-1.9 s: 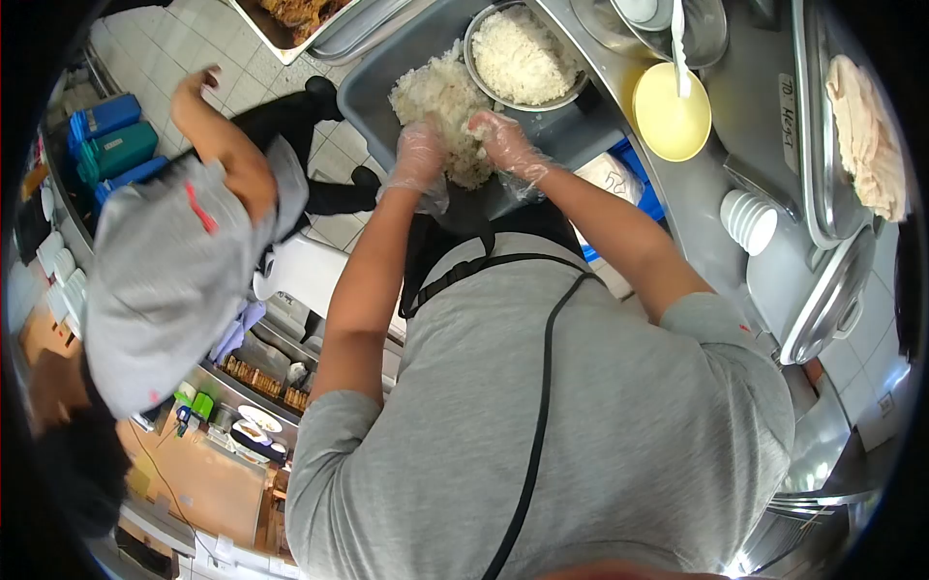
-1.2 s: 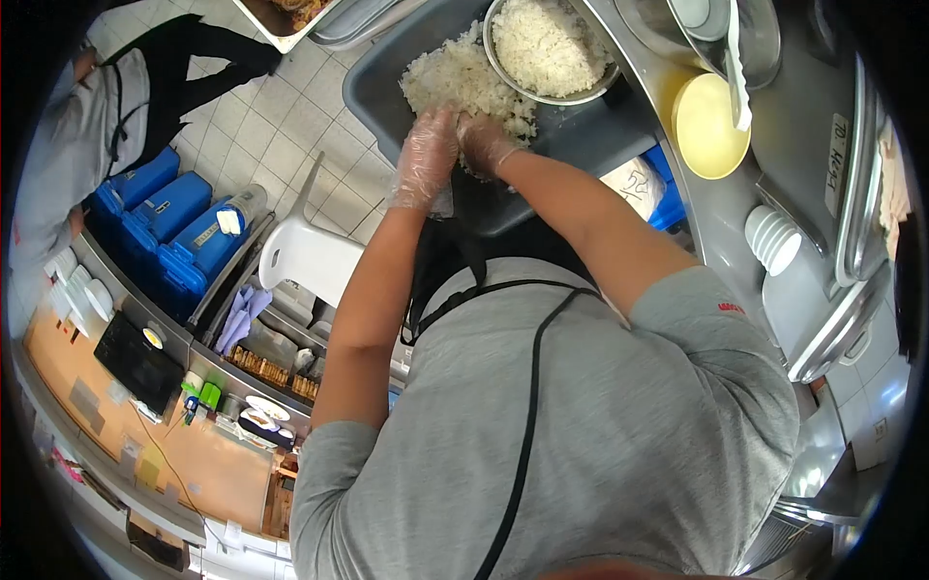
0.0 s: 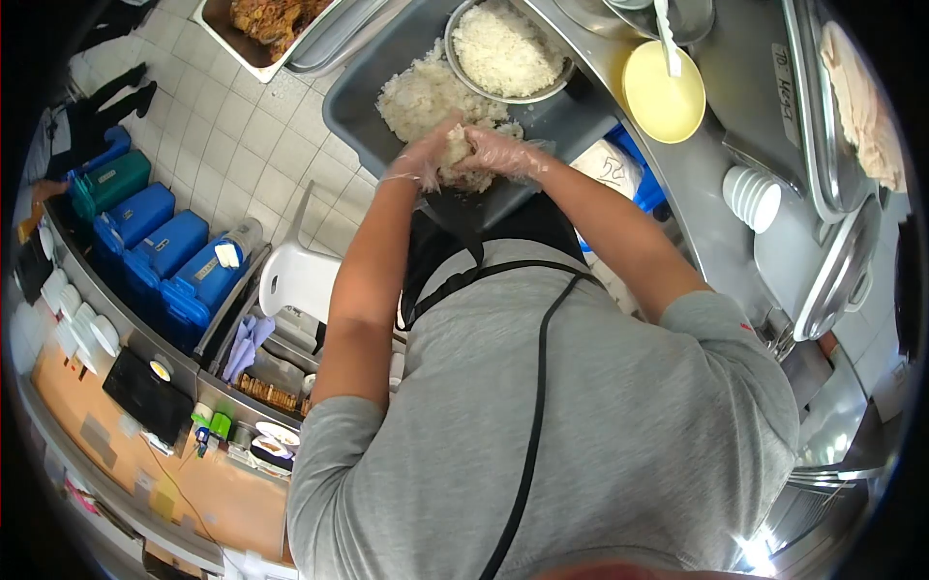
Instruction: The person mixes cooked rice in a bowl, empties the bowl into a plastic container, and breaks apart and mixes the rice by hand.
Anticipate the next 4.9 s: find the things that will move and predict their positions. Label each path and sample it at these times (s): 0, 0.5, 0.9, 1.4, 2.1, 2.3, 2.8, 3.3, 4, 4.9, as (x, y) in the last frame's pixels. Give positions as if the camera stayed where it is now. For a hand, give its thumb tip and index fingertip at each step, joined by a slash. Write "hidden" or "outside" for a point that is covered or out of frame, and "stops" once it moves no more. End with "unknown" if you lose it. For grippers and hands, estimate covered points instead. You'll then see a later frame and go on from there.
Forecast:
left hand: (459, 114)/(470, 129) (452, 135)/(454, 130) (446, 152)/(437, 143) (455, 150)/(453, 142) (462, 145)/(454, 127) (460, 151)/(447, 135) (427, 138)/(422, 116) (434, 139)/(429, 116) (451, 114)/(467, 121) (447, 151)/(442, 138)
right hand: (459, 164)/(445, 137) (473, 156)/(468, 141) (466, 138)/(453, 119) (456, 141)/(445, 124) (459, 140)/(451, 115) (457, 149)/(452, 126) (448, 136)/(441, 102) (463, 195)/(472, 181) (459, 166)/(448, 136) (461, 147)/(452, 131)

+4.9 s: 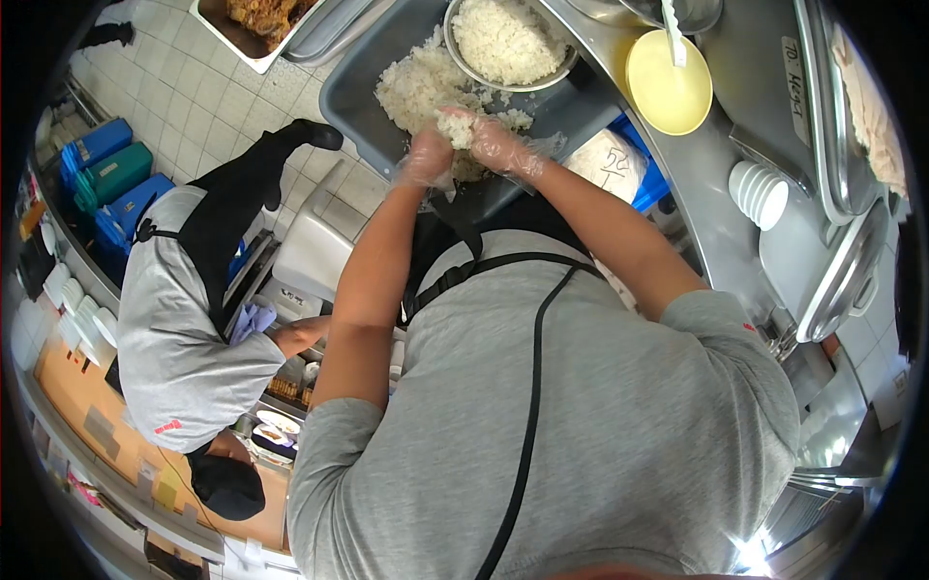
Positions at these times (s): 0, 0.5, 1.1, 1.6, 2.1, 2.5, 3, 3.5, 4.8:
pile of cooked white rice: (438, 99) (435, 98) (437, 100) (435, 98) (433, 97) (426, 107) (430, 113) (433, 104) (429, 128)
left hand: (446, 140)/(442, 127) (462, 140)/(457, 133) (457, 144)/(452, 143) (468, 125)/(472, 130) (451, 135)/(440, 128) (460, 152)/(454, 148) (453, 163)/(452, 159) (461, 154)/(453, 152) (468, 144)/(440, 129)
right hand: (459, 137)/(450, 120) (453, 141)/(447, 117) (464, 126)/(457, 123) (466, 144)/(451, 134) (463, 139)/(457, 128) (418, 100)/(396, 83) (475, 143)/(464, 124) (478, 147)/(479, 110) (475, 159)/(455, 136)

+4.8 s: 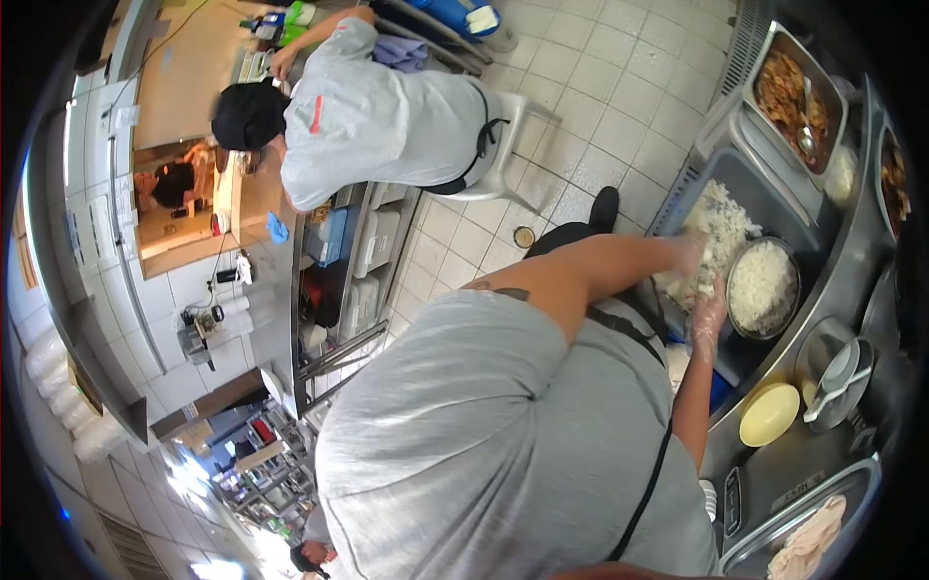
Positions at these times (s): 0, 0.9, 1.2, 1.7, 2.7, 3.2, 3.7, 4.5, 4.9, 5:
pile of cooked white rice: (708, 244) (703, 235) (707, 236) (707, 237) (710, 246) (727, 248) (730, 240) (717, 243) stops
left hand: (694, 275)/(697, 248) (685, 282)/(686, 269) (682, 285)/(680, 274) (680, 289)/(681, 278) (686, 263)/(688, 258) (732, 276)/(717, 279) (717, 251)/(719, 243) (707, 245)/(702, 245) (709, 246)/(709, 236) (703, 242)/(710, 227)
right hand: (700, 291)/(712, 269) (681, 280)/(698, 254) (692, 286)/(696, 277) (695, 276)/(701, 259) (690, 265)/(698, 256) (695, 271)/(704, 266) (702, 269)/(702, 272) (676, 284)/(680, 287) (711, 258)/(724, 251) (720, 236)/(740, 225)

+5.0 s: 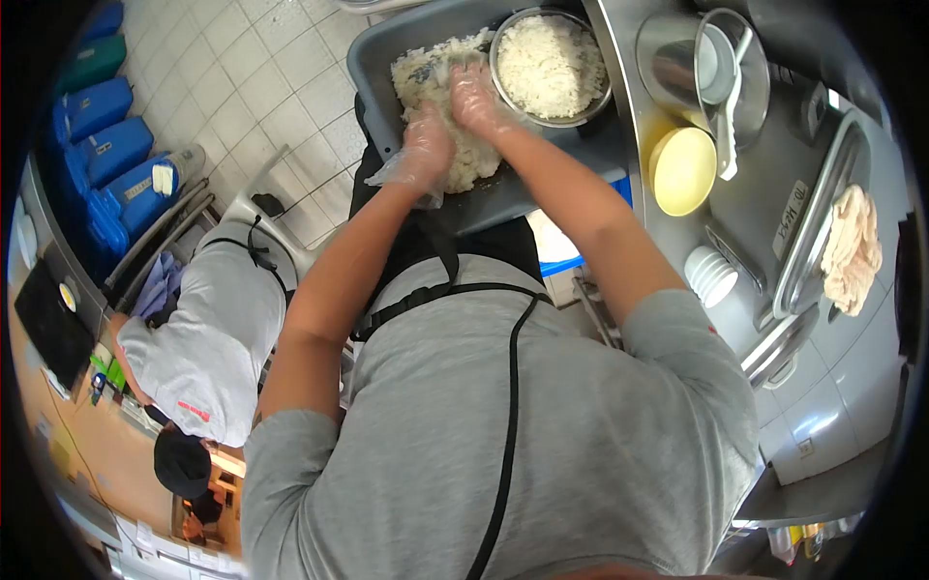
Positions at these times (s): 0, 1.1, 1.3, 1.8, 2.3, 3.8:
left hand: (440, 132)/(431, 111) (471, 122)/(468, 139) (468, 110)/(470, 124) (458, 160)/(458, 152) (455, 156)/(453, 143) (470, 113)/(471, 131)
right hand: (453, 97)/(457, 63) (463, 144)/(472, 122) (455, 155)/(463, 130) (485, 157)/(485, 147) (493, 155)/(501, 151) (473, 149)/(475, 129)

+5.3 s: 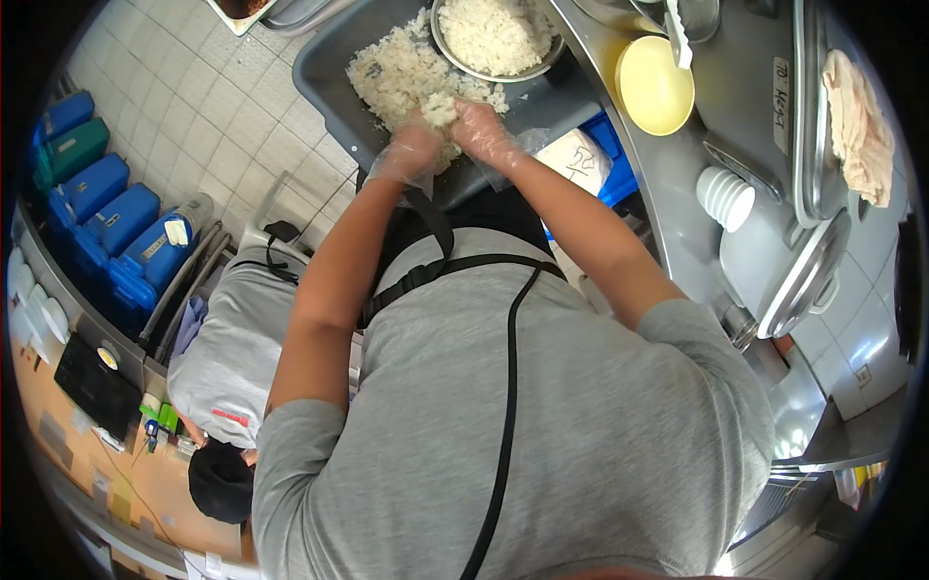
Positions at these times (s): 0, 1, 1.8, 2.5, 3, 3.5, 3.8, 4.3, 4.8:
left hand: (431, 135)/(428, 136) (388, 111)/(392, 97) (393, 96)/(384, 63) (397, 92)/(387, 77) (397, 89)/(385, 79) (396, 92)/(383, 83) (415, 93)/(394, 93) (430, 90)/(441, 94) (413, 72)/(426, 91)
right hand: (452, 119)/(443, 101) (455, 93)/(452, 80) (452, 126)/(447, 114) (449, 107)/(430, 82) (427, 144)/(426, 119) (434, 177)/(440, 161) (430, 137)/(427, 129) (435, 116)/(420, 91) (436, 95)/(433, 80)

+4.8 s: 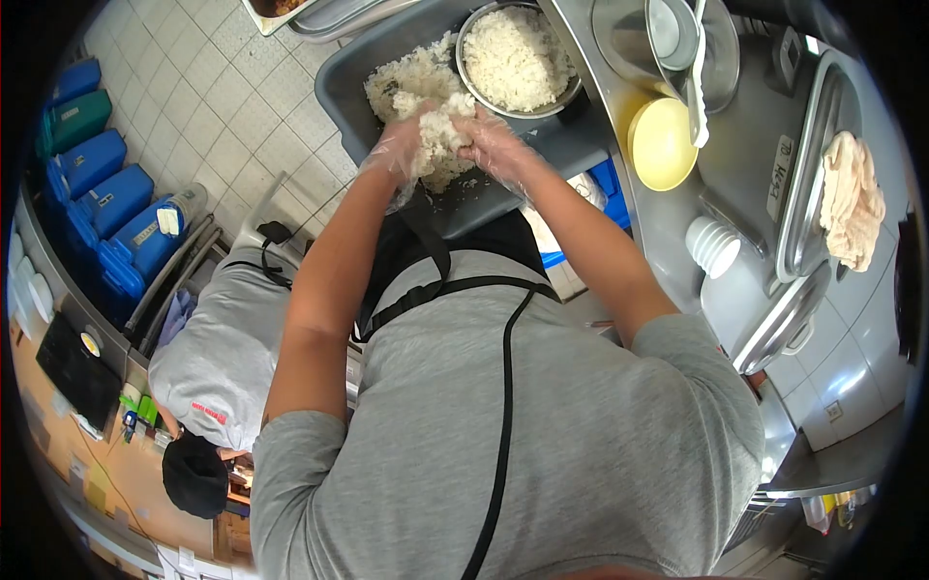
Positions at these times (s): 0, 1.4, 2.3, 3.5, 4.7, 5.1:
left hand: (437, 104)/(445, 123) (418, 135)/(419, 136) (411, 88)/(398, 95) (396, 103)/(386, 91) (459, 145)/(454, 139) (452, 128)/(444, 122)
right hand: (456, 130)/(453, 112) (466, 68)/(468, 63) (446, 149)/(431, 137) (441, 202)/(445, 197) (463, 158)/(448, 142) (467, 150)/(452, 121)

